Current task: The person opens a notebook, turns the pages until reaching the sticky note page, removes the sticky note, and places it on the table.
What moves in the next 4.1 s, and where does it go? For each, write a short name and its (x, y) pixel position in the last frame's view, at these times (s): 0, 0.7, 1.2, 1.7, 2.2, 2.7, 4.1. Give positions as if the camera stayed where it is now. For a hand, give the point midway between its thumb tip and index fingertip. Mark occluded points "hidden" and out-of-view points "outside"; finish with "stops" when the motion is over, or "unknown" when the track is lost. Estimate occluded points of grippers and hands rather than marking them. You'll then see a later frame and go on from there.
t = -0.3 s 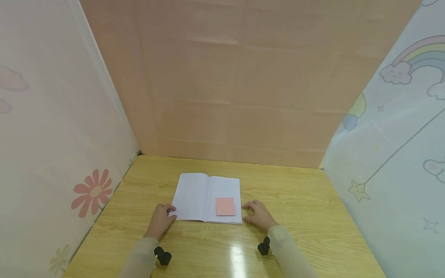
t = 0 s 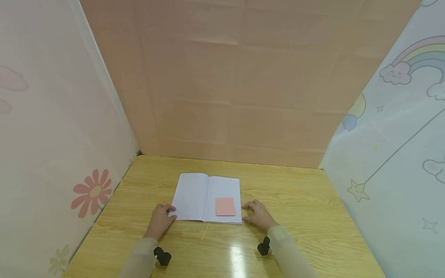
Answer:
right hand: (245, 216) (237, 213) (234, 216) (234, 214) (235, 214) (235, 213) (238, 211)

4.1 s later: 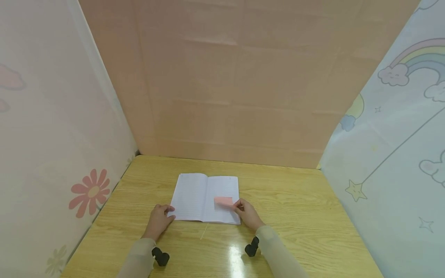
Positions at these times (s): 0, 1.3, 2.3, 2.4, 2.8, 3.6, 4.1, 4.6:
pink sticky note: (224, 202) (231, 196) (251, 189) (251, 189) (252, 190) stops
right hand: (237, 211) (244, 205) (262, 196) (262, 197) (262, 199) (262, 202) stops

